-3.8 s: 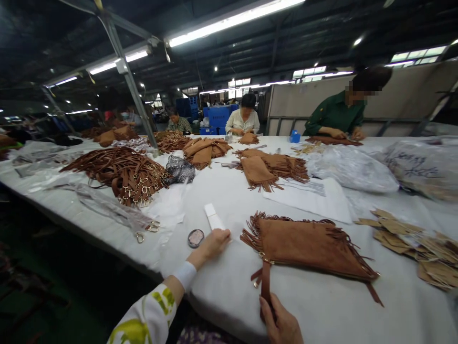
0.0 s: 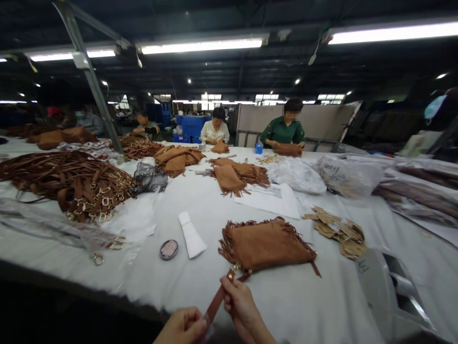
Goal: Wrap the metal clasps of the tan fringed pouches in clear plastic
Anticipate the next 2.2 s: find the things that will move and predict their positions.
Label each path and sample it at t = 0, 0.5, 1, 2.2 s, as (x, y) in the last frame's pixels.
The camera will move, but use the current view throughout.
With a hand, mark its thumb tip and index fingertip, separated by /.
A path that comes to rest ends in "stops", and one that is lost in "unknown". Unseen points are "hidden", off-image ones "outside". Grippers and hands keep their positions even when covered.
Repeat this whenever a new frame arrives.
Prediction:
tan fringed pouch with wrist strap: (268, 246) (261, 251) (261, 251) (265, 256)
long clear plastic sleeve: hidden (202, 342) outside (214, 338)
right hand: (223, 276)/(227, 288) (226, 277)/(224, 287) (228, 278)/(226, 287) (249, 292)/(242, 285)

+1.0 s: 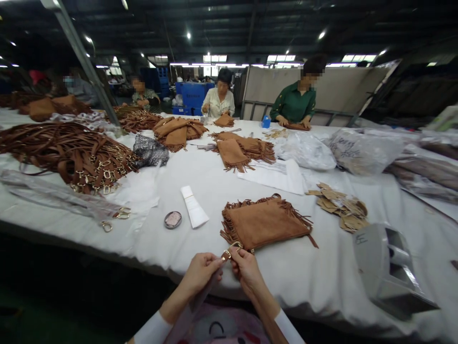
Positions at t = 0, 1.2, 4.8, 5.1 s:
long clear plastic sleeve: (198, 299) (218, 291) (237, 274) (220, 297)
left hand: (224, 259)/(221, 267) (242, 253)/(243, 254) unknown
right hand: (231, 246)/(229, 253) (250, 257)/(245, 251) (233, 246)/(236, 263) (236, 246)/(238, 264)

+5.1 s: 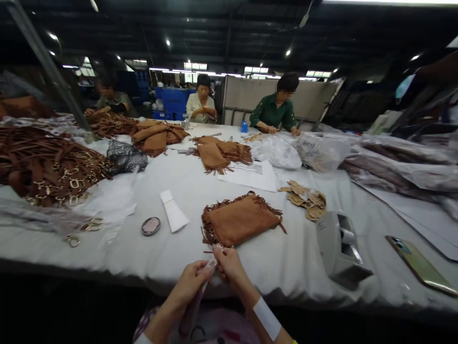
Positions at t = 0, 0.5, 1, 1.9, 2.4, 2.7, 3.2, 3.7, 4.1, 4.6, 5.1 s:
long clear plastic sleeve: (199, 293) (205, 278) (209, 269) (206, 278) (208, 281) (208, 277) (204, 294) (210, 278) (202, 294) stops
piece of clear tape: hidden hidden hidden (346, 291) (219, 260) (214, 260) (217, 262) hidden hidden hidden hidden
right hand: (214, 243)/(217, 259) (223, 239)/(218, 259) (371, 262)/(370, 270) (344, 289)/(339, 295) (220, 261)/(221, 273) (216, 259)/(218, 273) (217, 257)/(219, 268) (216, 258)/(220, 271) (220, 263)/(220, 266) (218, 260)/(222, 257) (218, 262)/(220, 254)

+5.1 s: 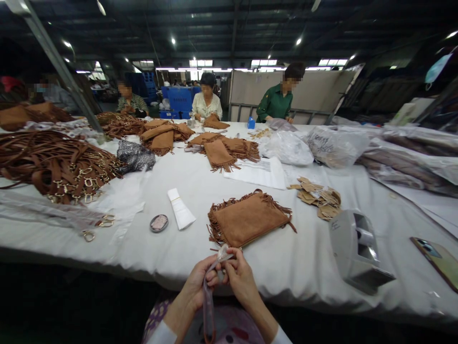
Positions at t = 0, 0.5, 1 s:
tan fringed pouch with wrist strap: (249, 219) (250, 218) (252, 210)
long clear plastic sleeve: (208, 294) (208, 289) (210, 270)
left hand: (219, 255)/(220, 257) (222, 250)/(219, 249) (209, 267)/(208, 278)
right hand: (225, 260)/(226, 252) (219, 246)/(227, 233) (228, 231)/(234, 225)

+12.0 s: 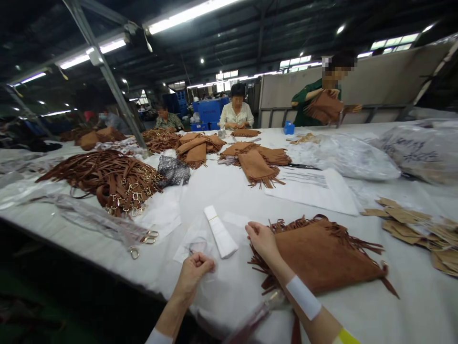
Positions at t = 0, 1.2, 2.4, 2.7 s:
tan fringed pouch with wrist strap: (322, 256) (311, 282) (309, 280) (307, 279)
small clear plastic bag: (208, 277) outside outside outside
small clear plastic strip: (236, 220) (240, 230) stops
left hand: (215, 259)/(209, 264) outside outside outside
right hand: (248, 225)/(247, 225) (248, 321)/(253, 319) (256, 324)/(255, 338) (254, 326)/(254, 339)

